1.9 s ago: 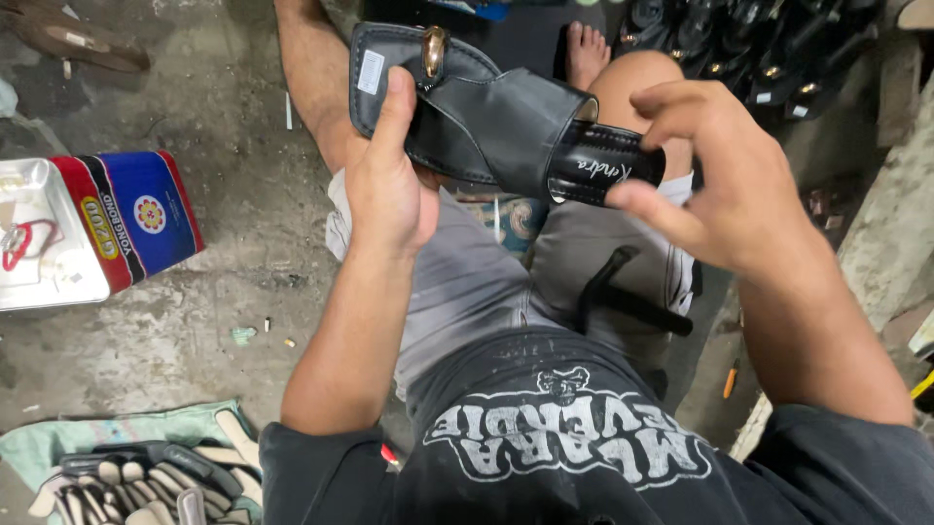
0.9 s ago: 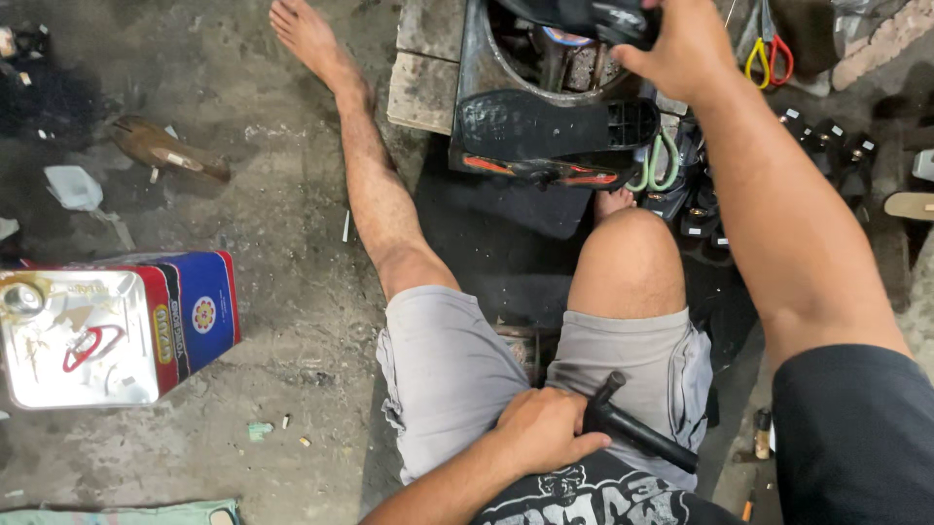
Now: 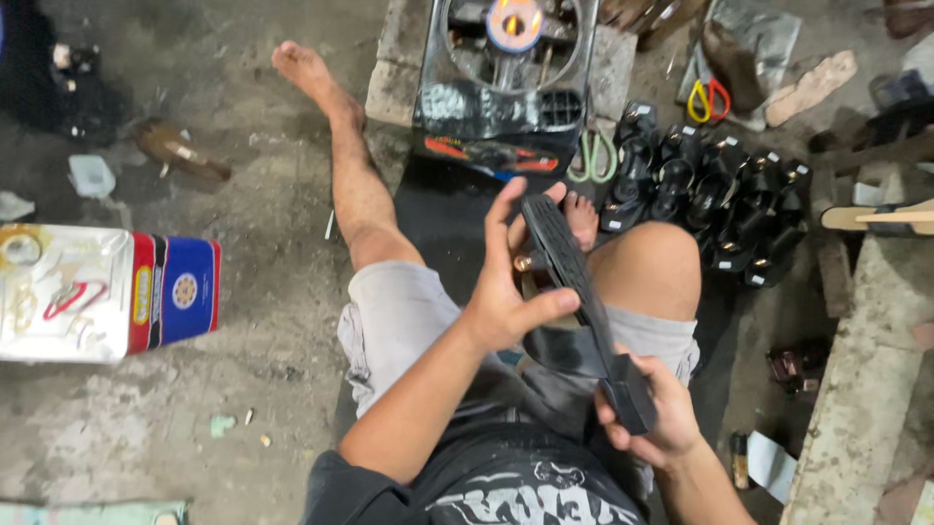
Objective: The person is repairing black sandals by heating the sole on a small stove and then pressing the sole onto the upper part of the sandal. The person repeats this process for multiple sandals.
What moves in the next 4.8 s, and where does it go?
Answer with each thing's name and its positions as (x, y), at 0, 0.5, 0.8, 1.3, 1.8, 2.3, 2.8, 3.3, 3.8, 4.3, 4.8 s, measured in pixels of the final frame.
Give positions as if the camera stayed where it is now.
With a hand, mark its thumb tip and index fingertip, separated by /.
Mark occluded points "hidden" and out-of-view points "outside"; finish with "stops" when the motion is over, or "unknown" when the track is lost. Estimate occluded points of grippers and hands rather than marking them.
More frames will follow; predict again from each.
black sandal with gold toe ring: (576, 306) (520, 347) (520, 354) (533, 359) (530, 354) (532, 357) (527, 373) (531, 375) (547, 360) (545, 314) (557, 322)
black-handled hammer: (607, 409) (615, 406) (690, 394) (625, 452) (618, 420) (610, 408) (602, 392) (621, 390) (659, 365) (618, 350) (646, 369)
left hand: (574, 299)/(518, 181) (524, 392)/(496, 261) (527, 405)/(502, 291) (539, 427)/(519, 296) (530, 401)/(514, 292) (539, 411)/(503, 280) (526, 373)/(495, 273) (532, 375)/(522, 294) (555, 385)/(548, 300) (548, 339)/(537, 272) (564, 345)/(556, 288)
right hand: (636, 356)/(596, 358) (622, 407)/(606, 369) (642, 394)/(641, 360) (569, 433)/(573, 420) (575, 415)/(576, 404) (566, 406)/(565, 393) (560, 383)/(561, 371) (576, 389)/(578, 376) (609, 388)/(601, 376) (590, 339)/(590, 329) (599, 350)/(599, 338)

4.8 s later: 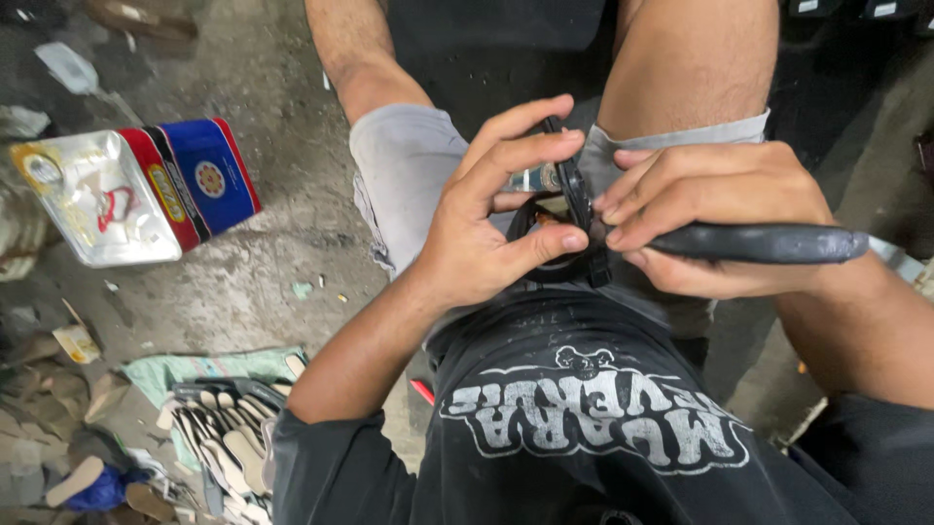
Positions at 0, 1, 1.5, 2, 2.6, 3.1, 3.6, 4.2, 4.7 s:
black sandal with gold toe ring: (566, 211) (579, 230) (579, 250) (565, 283) (554, 273) (546, 264) (556, 262) (538, 223) (541, 225)
black-handled hammer: (730, 242) (775, 277) (727, 304) (683, 316) (677, 321) (678, 315) (680, 279) (667, 326) (695, 342)
left hand: (579, 244)/(563, 155) (612, 258)/(609, 179) (595, 306)/(607, 189) (584, 332)/(601, 246) (582, 319)/(610, 266) (579, 325)/(616, 284) (593, 328)/(619, 228) (584, 252)/(478, 134) (573, 297)/(524, 146)
right hand: (634, 248)/(631, 234) (662, 272)/(665, 255) (648, 299)/(652, 286) (625, 325)/(624, 313) (619, 322)/(623, 315) (624, 327)/(624, 317) (620, 315)/(603, 298) (599, 303)/(623, 273) (632, 341)/(632, 320)

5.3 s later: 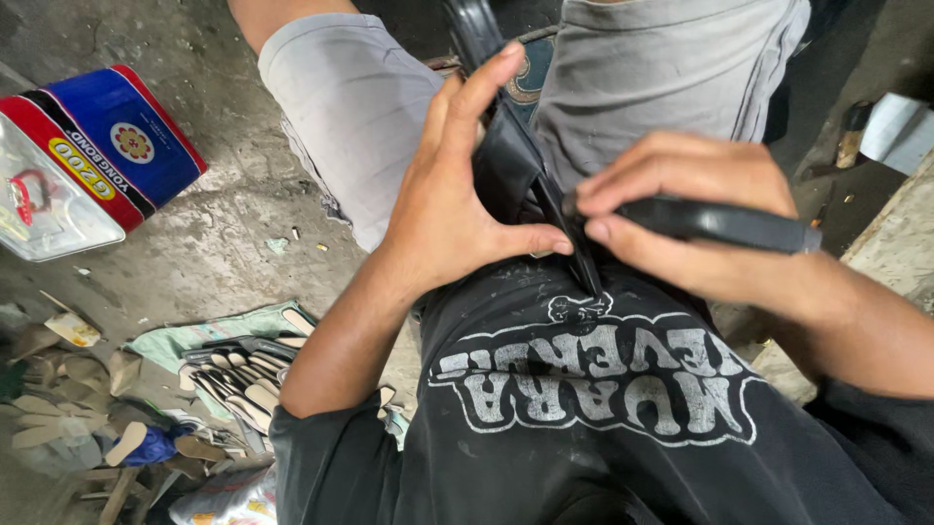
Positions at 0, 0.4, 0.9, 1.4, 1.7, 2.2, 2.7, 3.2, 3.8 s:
black sandal with gold toe ring: (518, 153) (539, 158) (561, 178) (572, 195) (566, 186) (562, 108) (648, 139) (627, 63) outside
black-handled hammer: (693, 222) (712, 215) (732, 233) (769, 215) (768, 197) (698, 175) (682, 240) stops
left hand: (565, 255)/(501, 60) (561, 247)/(479, 57) (550, 233)/(498, 61) (562, 241)/(540, 125) (550, 215)/(532, 75) (482, 36)/(619, 36) (493, 112)/(577, 118) (549, 122)/(542, 96) (570, 133)/(542, 54)
right hand: (600, 231)/(598, 211) (629, 243)/(623, 223) (632, 256)/(631, 237) (636, 250)/(630, 229) (647, 221)/(633, 182) (684, 200)/(680, 141) outside outside outside

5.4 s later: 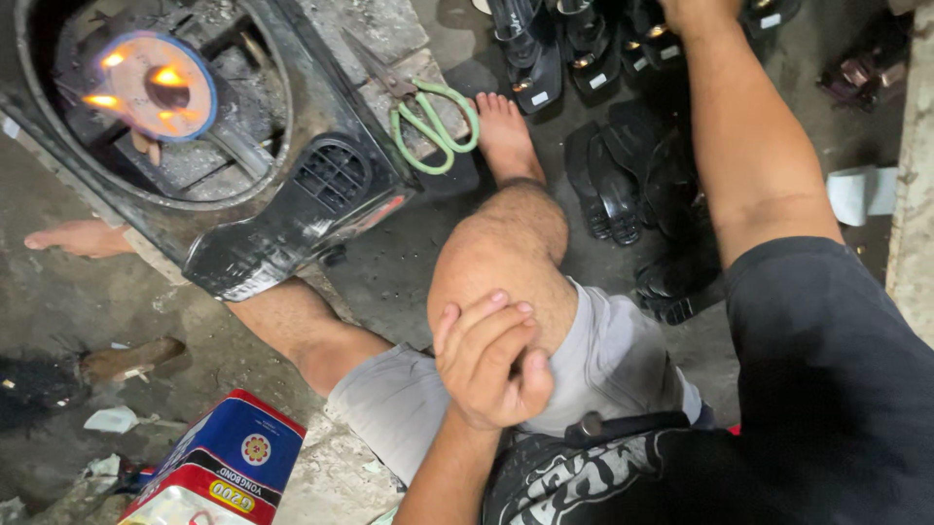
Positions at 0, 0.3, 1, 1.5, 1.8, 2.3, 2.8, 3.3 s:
black rubber sole: (277, 219) (277, 219) (277, 219) (277, 219) (272, 202) (287, 180) (294, 183) (223, 193)
left hand: (534, 345)/(531, 325) (522, 351)/(519, 335) (572, 420)/(559, 390) (545, 441)/(534, 404) (293, 246)/(197, 196) (293, 224)/(209, 183) (280, 210)/(232, 212) (200, 216)/(149, 215)

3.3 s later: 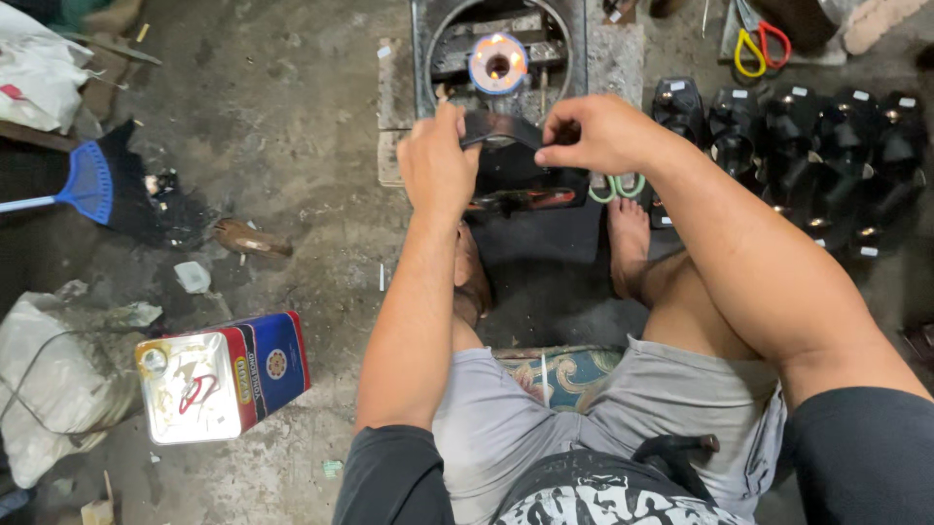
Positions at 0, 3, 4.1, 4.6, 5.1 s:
black rubber sole: (504, 134) (657, 307) stops
black sandal upper with tan underside: hidden hidden hidden (436, 58) (533, 39)
left hand: (476, 140)/(460, 120) (582, 247)/(585, 234) (550, 187)/(512, 145) (560, 195)/(535, 168) (550, 163)/(508, 123)
right hand: (543, 159)/(553, 139) outside unknown

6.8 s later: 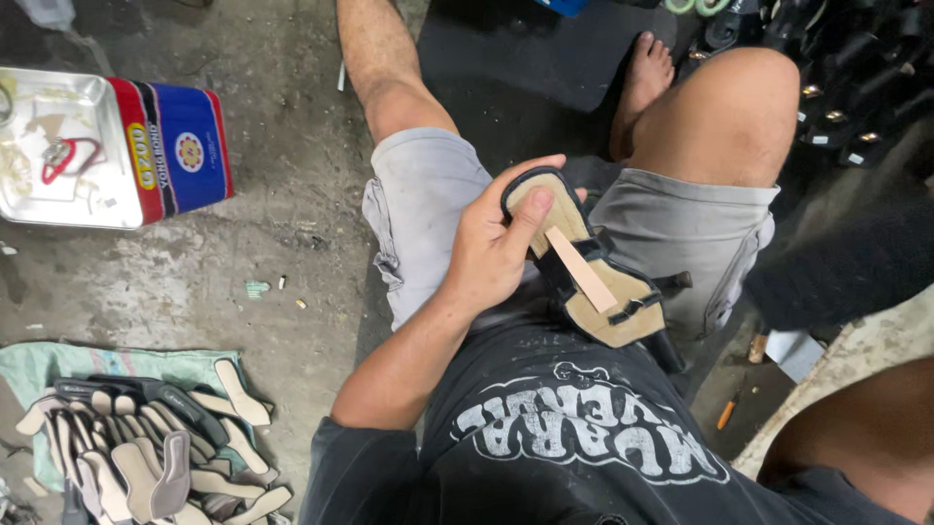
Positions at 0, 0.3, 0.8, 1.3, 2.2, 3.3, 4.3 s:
black rubber sole: (846, 262) (767, 325) (621, 302) (621, 294) (590, 295) (688, 235) (654, 278)
black sandal upper with tan underside: (581, 260) (595, 261) (587, 244) (594, 240) (592, 262) (671, 180) (654, 240)
left hand: (545, 191)/(559, 157) (545, 210)/(580, 165) (557, 265)/(604, 203) (574, 268)/(614, 204) (612, 311)/(619, 240) (652, 294)/(616, 252) (635, 250)/(653, 207)
right hand: (837, 247)/(849, 235) (750, 306)/(765, 254) (652, 290)/(655, 240) (650, 286)/(653, 235) (630, 317)/(641, 255) (734, 197)/(769, 178) (723, 264)/(737, 245)

